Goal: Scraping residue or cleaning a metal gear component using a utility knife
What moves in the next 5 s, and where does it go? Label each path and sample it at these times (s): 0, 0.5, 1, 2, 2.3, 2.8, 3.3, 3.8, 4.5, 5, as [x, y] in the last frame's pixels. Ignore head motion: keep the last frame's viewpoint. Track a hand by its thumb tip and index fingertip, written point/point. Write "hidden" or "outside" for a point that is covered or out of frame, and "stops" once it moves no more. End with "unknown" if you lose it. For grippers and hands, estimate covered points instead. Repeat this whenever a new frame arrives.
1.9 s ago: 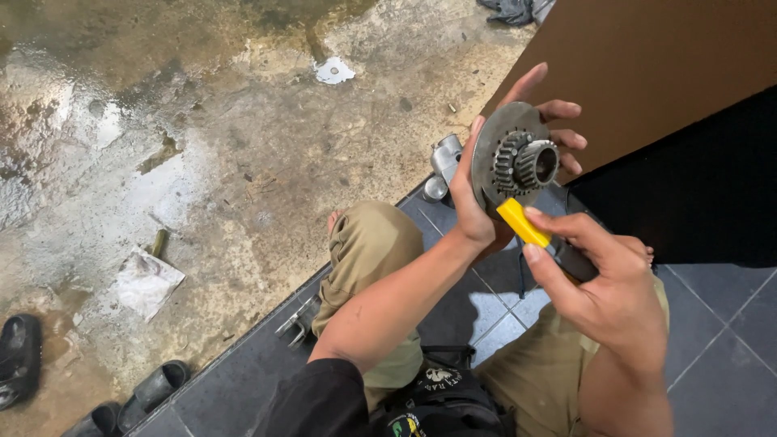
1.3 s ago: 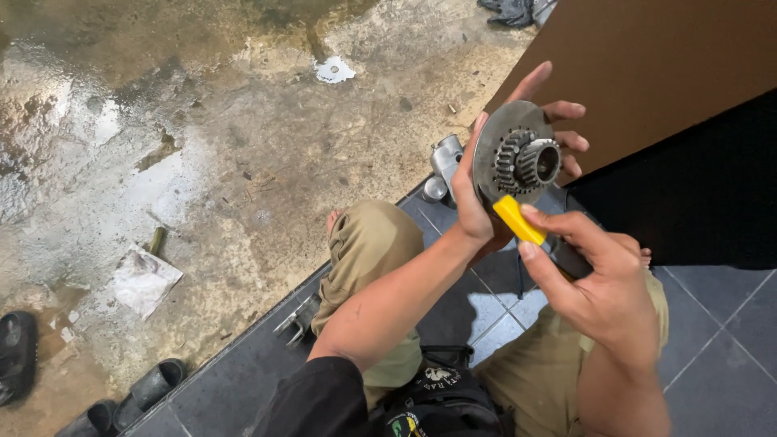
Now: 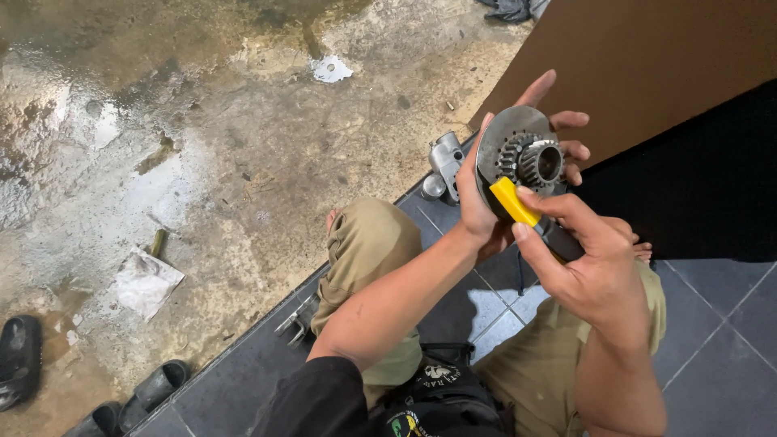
metal gear with round plate: [522, 159] [521, 160] [524, 161] [519, 160] [523, 159] [530, 163] [533, 164] [507, 166] [507, 168] [514, 175]
yellow and black utility knife: [537, 220] [538, 221] [545, 225] [539, 210] [543, 205] [565, 187] [585, 181] [539, 222] [530, 240] [535, 238]
left hand: [492, 113]/[551, 74] [492, 113]/[552, 75] [495, 115]/[552, 78] [490, 118]/[540, 77] [496, 116]/[544, 76] [517, 119]/[572, 115] [521, 132]/[572, 95] [490, 108]/[546, 107] [495, 108]/[548, 112] [507, 114]/[559, 123]
right hand: [520, 234]/[524, 202] [526, 236]/[528, 203] [531, 240]/[533, 212] [529, 225]/[532, 188] [533, 219]/[538, 185] [555, 194]/[576, 157] [539, 183]/[576, 145] [524, 229]/[546, 186] [516, 255]/[515, 225] [519, 251]/[520, 221]

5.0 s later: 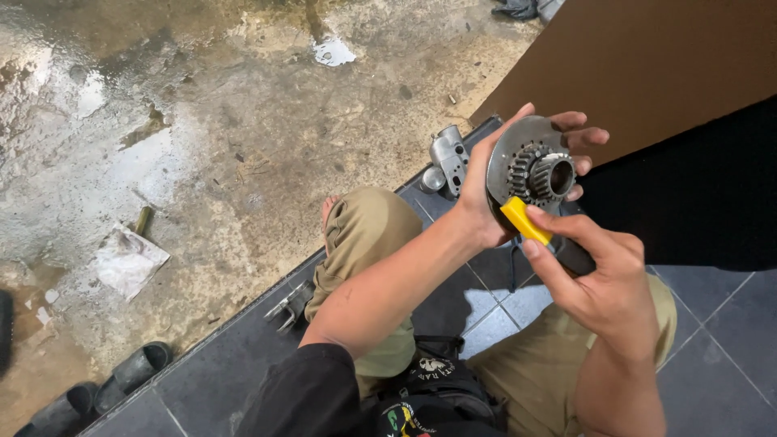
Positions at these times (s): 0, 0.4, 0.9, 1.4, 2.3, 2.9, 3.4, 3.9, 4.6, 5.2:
metal gear with round plate: [531, 172] [530, 173] [527, 171] [529, 173] [532, 162] [526, 171] [521, 181] [520, 169] [520, 171] [511, 164]
yellow and black utility knife: [548, 237] [554, 240] [550, 235] [553, 233] [543, 212] [579, 189] [573, 203] [545, 244] stops
left hand: [528, 109]/[582, 121] [526, 109]/[579, 122] [520, 109]/[576, 120] [523, 112]/[578, 124] [501, 111]/[570, 107] [510, 113]/[579, 92] [505, 112]/[588, 101] [503, 97]/[588, 80] [499, 96]/[588, 84] [484, 87]/[574, 67]
right hand: [531, 249]/[534, 219] [538, 255]/[540, 227] [531, 251]/[536, 221] [535, 249]/[539, 217] [528, 222]/[541, 188] [538, 190]/[577, 154] [519, 229]/[586, 153] [528, 253]/[535, 227] [528, 253]/[538, 229] [525, 262]/[533, 234]

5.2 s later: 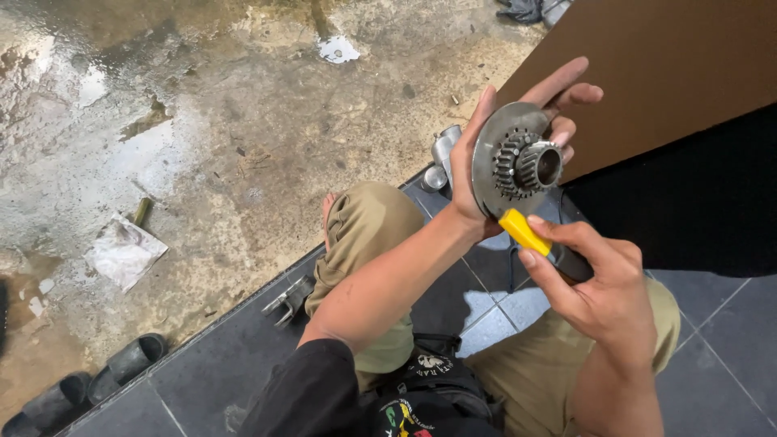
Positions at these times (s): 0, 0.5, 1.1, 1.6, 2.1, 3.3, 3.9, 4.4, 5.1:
yellow and black utility knife: [546, 246] [544, 249] [545, 248] [541, 232] [540, 233] [552, 228] [555, 238] [556, 231] [563, 233]
left hand: [492, 84]/[582, 66] [486, 85]/[586, 60] [493, 89]/[590, 61] [490, 86]/[585, 56] [475, 78]/[555, 43] [500, 90]/[574, 82] [483, 79]/[564, 70] [496, 88]/[573, 84] [479, 98]/[555, 86]
right hand: [528, 260]/[537, 232] [523, 261]/[536, 237] [525, 261]/[537, 235] [521, 242]/[535, 221] [520, 243]/[530, 217] [534, 236]/[542, 213] [539, 251]/[544, 227] [539, 242]/[545, 217] [544, 242]/[551, 223]

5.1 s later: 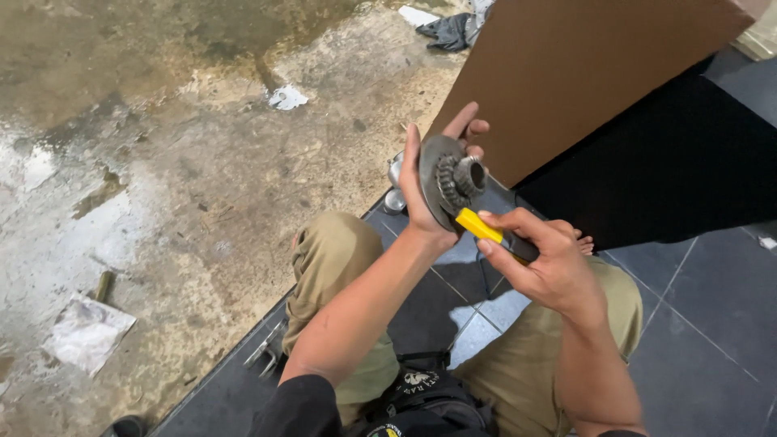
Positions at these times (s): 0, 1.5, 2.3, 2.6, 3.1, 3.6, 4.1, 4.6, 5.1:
metal gear with round plate: [449, 181] [462, 182] [450, 188] [449, 189] [457, 196] [449, 192] [459, 199] [448, 190] [453, 191]
left hand: [406, 127]/[471, 107] [415, 127]/[478, 109] [401, 132]/[476, 122] [401, 133]/[474, 123] [410, 137]/[487, 130] [401, 137]/[475, 127] [412, 141]/[487, 133] [402, 136]/[473, 127] [402, 137]/[482, 125]
right hand: [484, 247]/[486, 228] [495, 250]/[492, 219] [489, 247]/[490, 236] [494, 251]/[496, 242] [494, 251]/[495, 238] [494, 255]/[498, 244] [491, 247]/[495, 234] [495, 251]/[498, 242] [489, 244]/[491, 231]

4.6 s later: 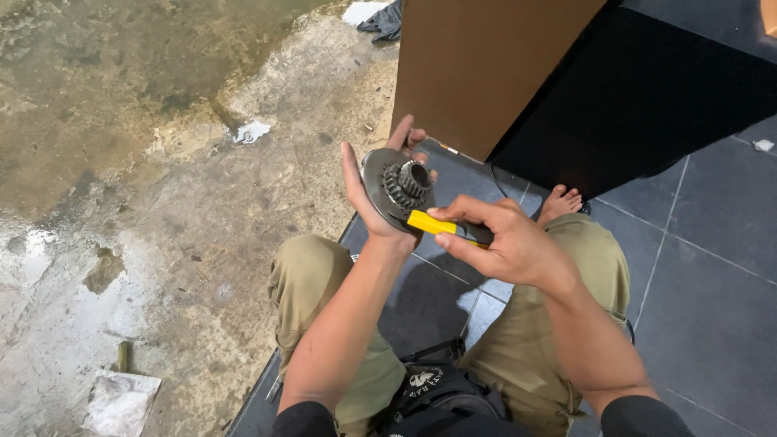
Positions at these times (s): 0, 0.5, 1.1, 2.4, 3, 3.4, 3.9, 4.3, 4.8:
metal gear with round plate: [398, 188] [401, 188] [378, 180] [418, 197] [422, 193] [422, 201] [415, 201] [412, 200] [405, 198]
yellow and black utility knife: [452, 228] [442, 222] [423, 215] [471, 230] [477, 230] [462, 228] [463, 232] [454, 233] [464, 219]
left hand: [338, 148]/[409, 120] [336, 149]/[415, 117] [316, 151]/[389, 111] [366, 163]/[417, 136] [366, 159]/[417, 129] [370, 163]/[425, 134] [358, 163]/[423, 135] [354, 163]/[416, 136] [343, 162]/[413, 134]
right hand: [442, 240]/[445, 230] [431, 236]/[432, 223] [419, 230]/[408, 207] [467, 245]/[459, 220] [476, 246]/[466, 221] [459, 244]/[450, 216] [455, 240]/[451, 231] [445, 242]/[441, 233] [454, 231]/[446, 210]

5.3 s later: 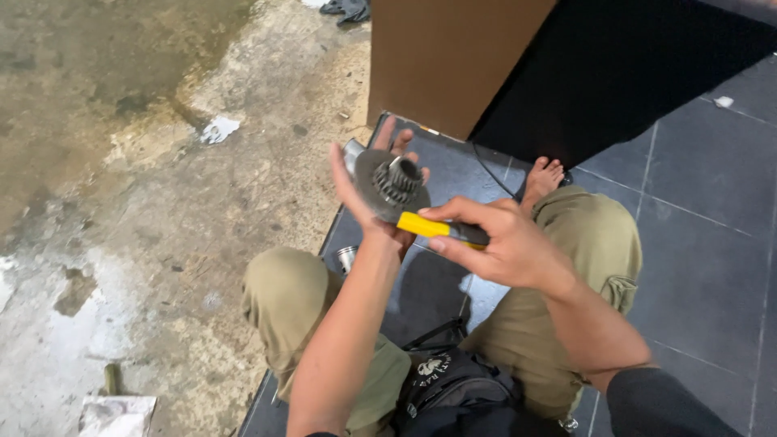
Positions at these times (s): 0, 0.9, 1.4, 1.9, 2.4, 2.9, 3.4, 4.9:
metal gear with round plate: [391, 185] [406, 190] [394, 197] [400, 177] [403, 188] [405, 187] [402, 187] [406, 178]
yellow and black utility knife: [443, 229] [432, 225] [439, 236] [433, 217] stops
left hand: [328, 149]/[389, 123] [345, 150]/[411, 121] [328, 158]/[390, 124] [335, 134]/[393, 106] [338, 156]/[393, 129] [341, 158]/[399, 127] [334, 153]/[389, 118] [332, 146]/[386, 110]
right hand: [436, 243]/[426, 220] [422, 235]/[419, 216] [430, 245]/[427, 231] [424, 225]/[421, 210] [425, 231]/[423, 217] [430, 228]/[427, 213] [433, 230]/[431, 218] [423, 225]/[418, 209]

